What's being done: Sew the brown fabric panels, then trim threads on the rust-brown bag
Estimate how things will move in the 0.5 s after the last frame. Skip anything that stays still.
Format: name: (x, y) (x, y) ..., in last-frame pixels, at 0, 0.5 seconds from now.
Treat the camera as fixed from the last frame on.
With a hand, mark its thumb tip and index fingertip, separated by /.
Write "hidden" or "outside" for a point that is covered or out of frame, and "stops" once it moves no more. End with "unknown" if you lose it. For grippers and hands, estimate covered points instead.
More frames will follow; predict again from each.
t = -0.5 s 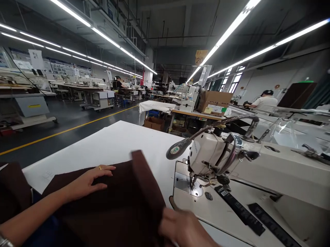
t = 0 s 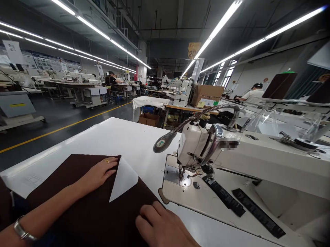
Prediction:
left hand: (117, 170)/(121, 167) (129, 163)/(134, 168)
right hand: outside/(138, 230) (151, 237)/(144, 232)

